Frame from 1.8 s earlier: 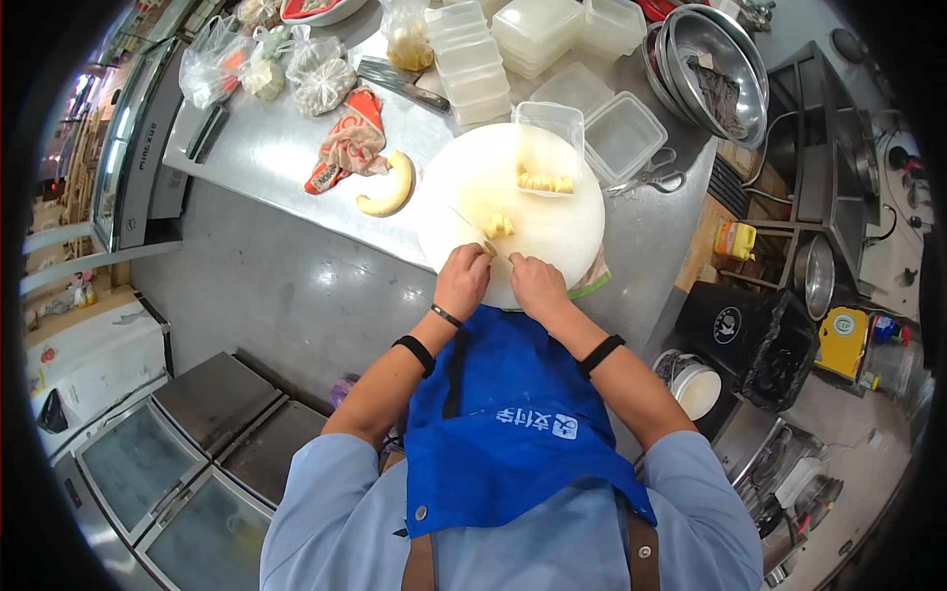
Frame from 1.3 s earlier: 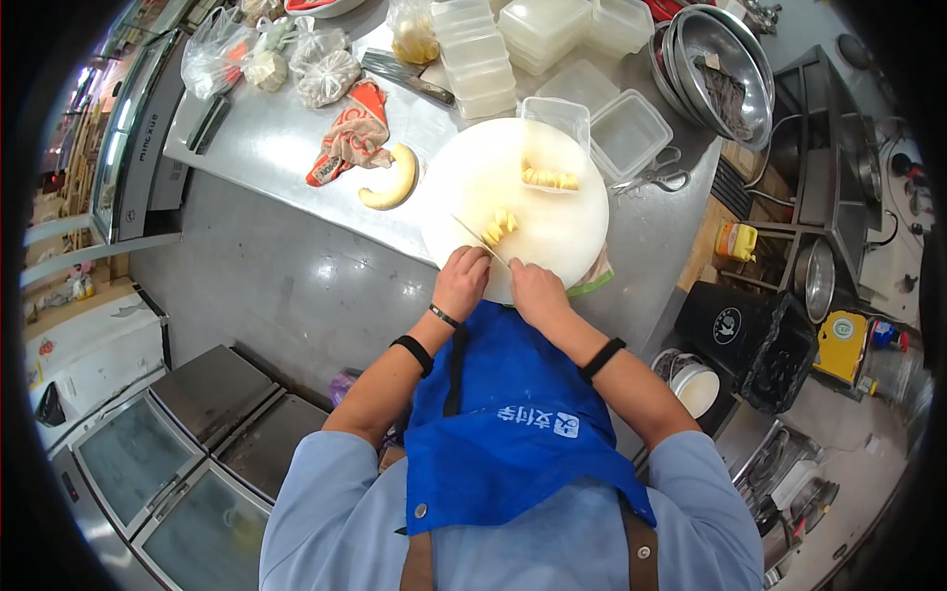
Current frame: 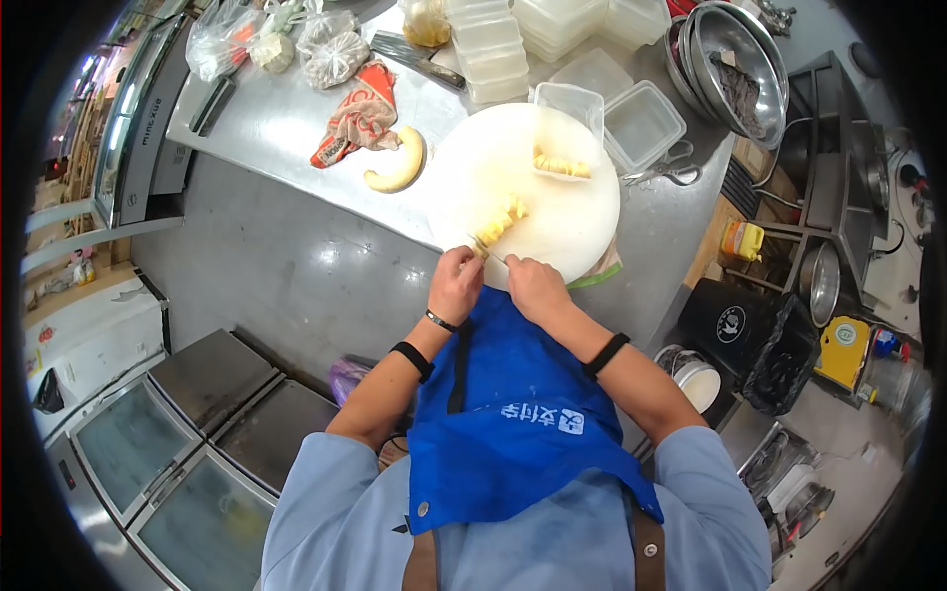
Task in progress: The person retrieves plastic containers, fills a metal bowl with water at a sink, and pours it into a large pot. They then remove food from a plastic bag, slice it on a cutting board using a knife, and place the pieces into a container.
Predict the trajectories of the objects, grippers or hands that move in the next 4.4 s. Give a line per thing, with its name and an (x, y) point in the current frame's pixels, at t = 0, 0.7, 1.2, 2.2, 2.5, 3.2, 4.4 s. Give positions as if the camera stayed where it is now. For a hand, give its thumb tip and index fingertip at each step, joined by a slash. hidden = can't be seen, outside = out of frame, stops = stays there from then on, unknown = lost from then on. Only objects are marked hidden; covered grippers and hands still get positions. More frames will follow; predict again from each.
kitchen knife with dark handle: (496, 259) (498, 274) (470, 259) (596, 245) (609, 247) (631, 262) (637, 274)
partly sliced yellow food roll: (491, 233) (488, 238) (485, 237) (492, 227) (564, 138) (574, 154) (567, 157)
left hand: (481, 269)/(479, 260) (474, 273)/(474, 265) (475, 272)/(475, 263) (490, 242)/(471, 228) (578, 154)/(568, 128) (567, 137)/(556, 134) (588, 157)/(589, 146)
right hand: (511, 274)/(514, 270) (520, 297)/(525, 290) (495, 282)/(500, 274) (613, 293)/(615, 285) (623, 298)/(622, 293) (633, 313)/(636, 306) (639, 325)/(640, 321)

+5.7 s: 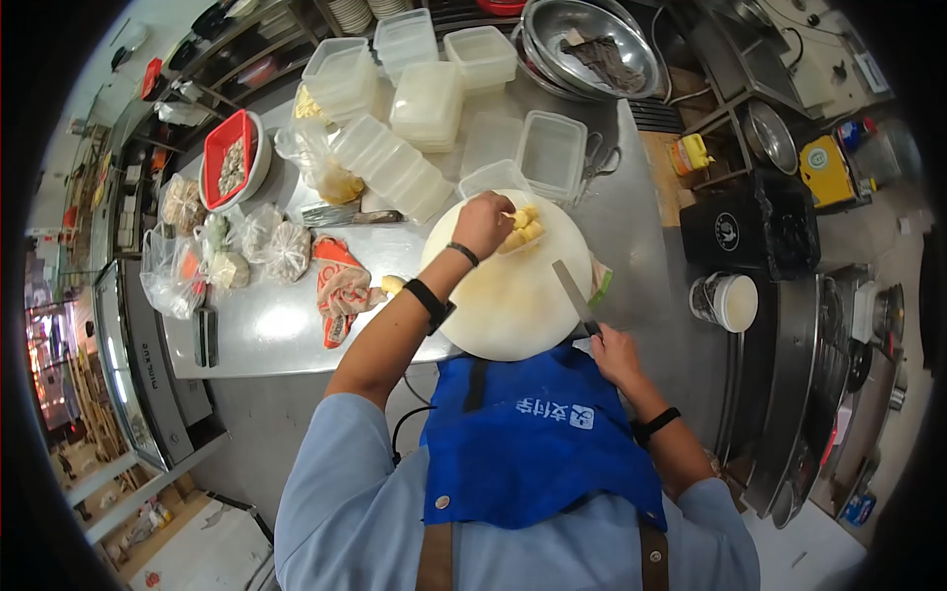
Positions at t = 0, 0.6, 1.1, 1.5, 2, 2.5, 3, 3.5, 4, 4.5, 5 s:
kitchen knife with dark handle: (577, 298) (597, 291) (602, 287) (599, 283) (597, 282) (598, 285) (592, 280) (579, 282) (522, 289) (510, 301) (505, 299)
curved yellow food roll: (394, 285) (394, 285) (394, 285) (394, 285) (394, 285) (394, 285) (394, 285) (403, 292) (450, 312) stops
left hand: (511, 221)/(508, 215) (553, 250)/(553, 244) (501, 200)/(500, 194) (482, 212)/(482, 213) (498, 203)/(495, 194) (489, 218)/(486, 219) (491, 214)/(488, 207) (417, 301)/(392, 300) (462, 322)/(468, 304) (480, 322)/(481, 303) (483, 320)/(489, 303)
right hand: (594, 337)/(597, 330) (615, 331)/(618, 326) (620, 328)/(622, 325) (617, 325)/(619, 324) (615, 324)/(618, 324) (614, 328)/(615, 324) (610, 323)/(613, 321) (602, 320)/(604, 314) (558, 316)/(556, 310) (556, 314)/(558, 310) (544, 314)/(545, 309)

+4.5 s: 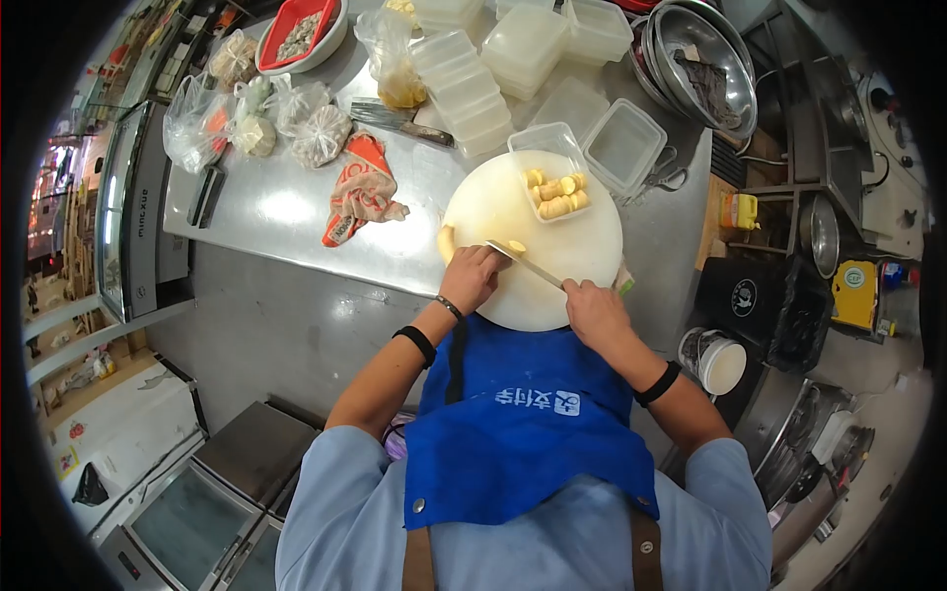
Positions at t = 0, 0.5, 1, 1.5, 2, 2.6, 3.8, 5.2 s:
kitchen knife with dark handle: (533, 267) (527, 263) (537, 283) (498, 255) (509, 272) (498, 275) (588, 286) (583, 281)
curved yellow food roll: (465, 254) (467, 258) (467, 271) (469, 282) (470, 288) (467, 293) (416, 255) (434, 248)
left hand: (492, 276)/(502, 257) (496, 275)/(509, 260) (502, 280)/(506, 264) (505, 288)/(512, 274) (503, 289)/(507, 276) (497, 293)/(501, 281) (470, 245)/(459, 231) (531, 262)/(528, 247)
right hand: (573, 299)/(576, 296) (559, 295)/(562, 290) (571, 317)/(575, 311) (533, 285)/(536, 280) (538, 304)/(540, 298) (528, 305)/(530, 302) (608, 325)/(608, 317) (597, 323)/(600, 323)

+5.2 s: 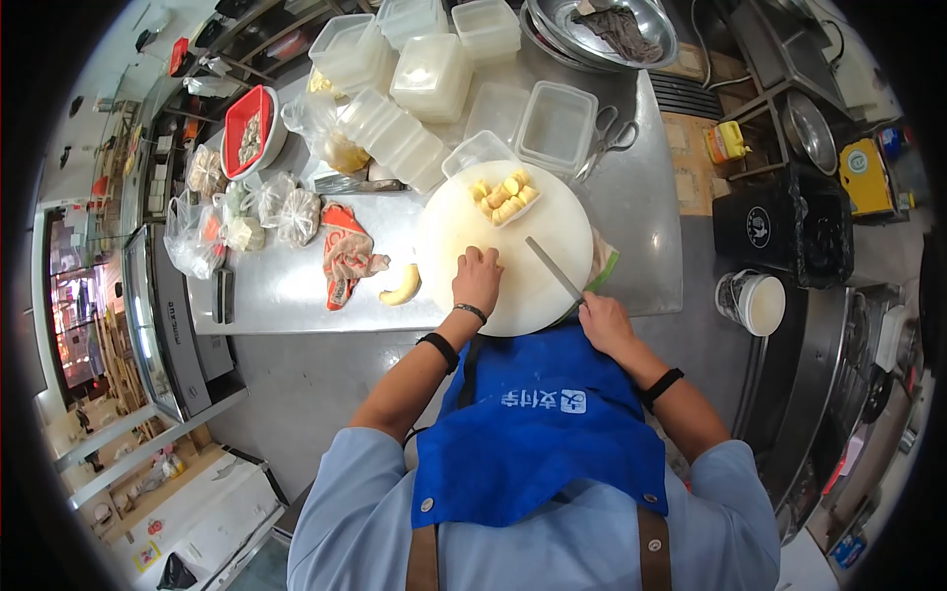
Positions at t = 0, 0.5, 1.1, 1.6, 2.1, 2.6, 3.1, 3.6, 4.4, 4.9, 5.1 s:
kitchen knife with dark handle: (556, 270) (570, 269) (579, 267) (566, 278) (524, 274) (495, 280) (476, 272) (495, 291) (455, 276) (548, 269) (553, 270)
curved yellow food roll: (405, 288) (405, 288) (405, 288) (405, 288) (396, 279) (454, 282) (456, 282) (448, 287) (435, 295) (396, 261) (396, 261)
left hand: (502, 269)/(495, 256) (502, 161)/(503, 154) (486, 185)/(514, 171) (446, 174)/(445, 165) (408, 292)/(395, 279) (468, 294)/(469, 286) (475, 302)/(477, 291) (471, 304)/(473, 291) (462, 304)/(462, 293) (484, 282)/(473, 265) (482, 270)/(475, 252)
right hand: (583, 306)/(587, 305) (594, 311)/(596, 303) (600, 313)/(601, 305) (596, 309)/(597, 307) (561, 301)/(560, 296) (537, 303)/(540, 297) (516, 294)/(519, 291) (534, 313)/(537, 308) (494, 293)/(495, 288) (579, 306)/(578, 296) (581, 309)/(581, 298)

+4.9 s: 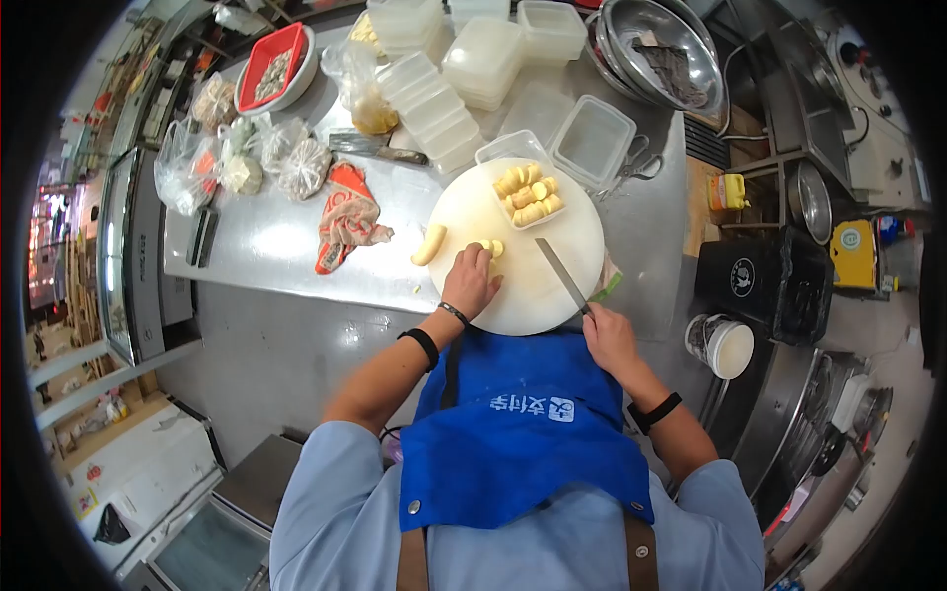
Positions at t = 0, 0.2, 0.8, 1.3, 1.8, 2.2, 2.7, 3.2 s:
kitchen knife with dark handle: (564, 276) (568, 278) (611, 291) (569, 275) (511, 268) (497, 278) (465, 250) (465, 262)
curved yellow food roll: (431, 245) (431, 245) (431, 245) (401, 220) (444, 256) (457, 263) stops
left hand: (495, 276)/(489, 256) (498, 263)/(496, 244) (546, 170)/(543, 165) (397, 225)/(382, 220) (448, 270)/(438, 253) (467, 282)/(471, 264) (465, 284)/(471, 266) (465, 290)/(471, 276)
right hand: (587, 318)/(587, 308) (589, 321)/(589, 311) (617, 336)/(619, 327) (590, 319)/(591, 310) (542, 297)/(544, 295) (536, 309)/(539, 306) (501, 275)/(502, 270) (499, 288)/(503, 282)

